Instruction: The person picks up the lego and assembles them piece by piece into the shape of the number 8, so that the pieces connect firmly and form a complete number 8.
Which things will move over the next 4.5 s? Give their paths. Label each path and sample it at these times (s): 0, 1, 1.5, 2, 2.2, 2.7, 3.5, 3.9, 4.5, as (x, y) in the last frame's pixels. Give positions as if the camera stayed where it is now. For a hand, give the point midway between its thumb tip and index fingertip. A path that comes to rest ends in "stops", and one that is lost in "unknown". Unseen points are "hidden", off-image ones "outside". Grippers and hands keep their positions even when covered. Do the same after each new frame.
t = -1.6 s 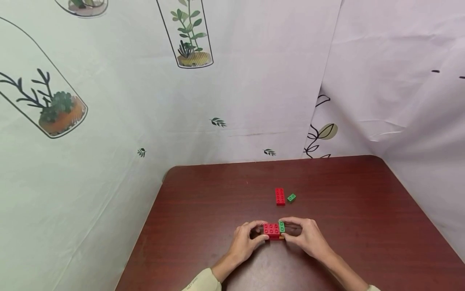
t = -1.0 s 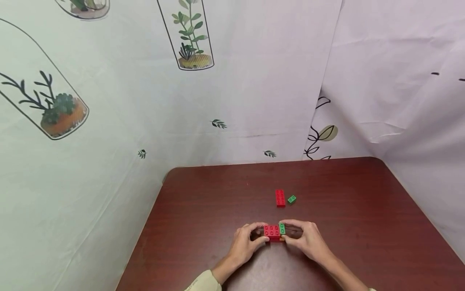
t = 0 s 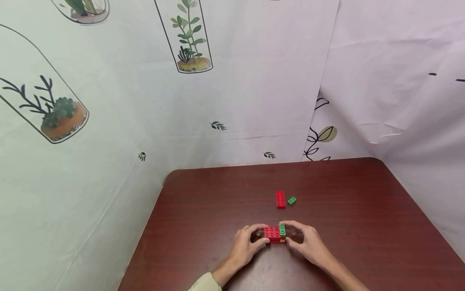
small green lego brick: (292, 200) (292, 200) (292, 200) (292, 201) (292, 201) (292, 201) (293, 204) (288, 206) (277, 212)
right hand: (282, 234) (296, 196) (293, 199) (290, 201) (290, 201) (289, 203) (290, 206) (286, 208) (274, 214)

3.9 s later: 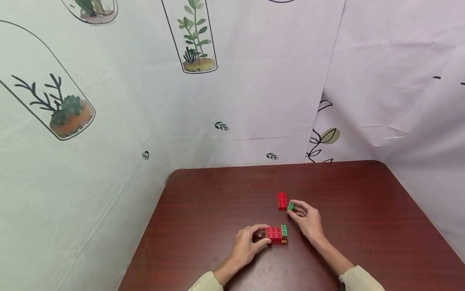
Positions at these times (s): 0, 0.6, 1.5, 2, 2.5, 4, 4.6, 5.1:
small green lego brick: (291, 207) (280, 212) (270, 226) (270, 229) stops
left hand: (268, 237) (268, 237) (267, 238) (267, 238) (267, 238) (267, 237) (268, 238) (262, 204)
right hand: (288, 209) (276, 214) (266, 230) (266, 233) (265, 234) (266, 233) (275, 236) (277, 237)

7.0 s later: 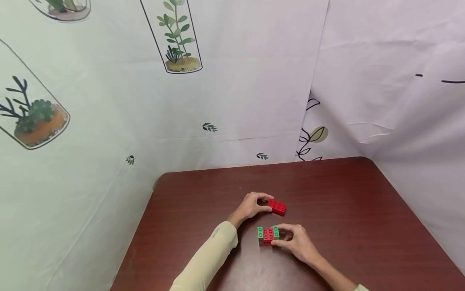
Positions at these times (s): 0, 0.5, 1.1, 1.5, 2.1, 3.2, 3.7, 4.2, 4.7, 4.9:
long red lego brick: (277, 208) (272, 207) (268, 219) (270, 228) (268, 231) stops
left hand: (271, 206) (265, 207) (261, 221) (262, 230) (261, 233) stops

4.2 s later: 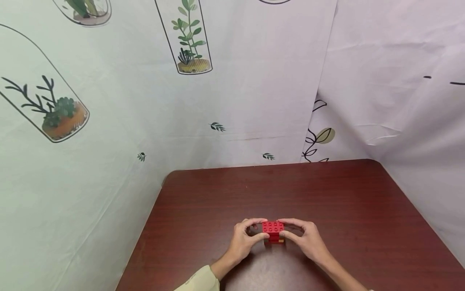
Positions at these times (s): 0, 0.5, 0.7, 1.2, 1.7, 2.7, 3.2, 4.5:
partly built red, green and yellow lego stack: (274, 238) (274, 238) (274, 239) (274, 239) (273, 240) (272, 239) (272, 234) (270, 219)
small green lego brick: hidden hidden hidden hidden hidden (264, 235) (264, 226) (263, 209)
long red lego brick: (273, 228) (273, 228) (273, 228) (273, 229) (273, 230) (272, 227) (271, 218) (269, 203)
left hand: (266, 231) (266, 231) (266, 232) (266, 233) (262, 236) (261, 235) (261, 228) (260, 215)
right hand: (277, 230) (277, 230) (277, 230) (277, 232) (279, 235) (279, 236) (278, 230) (276, 217)

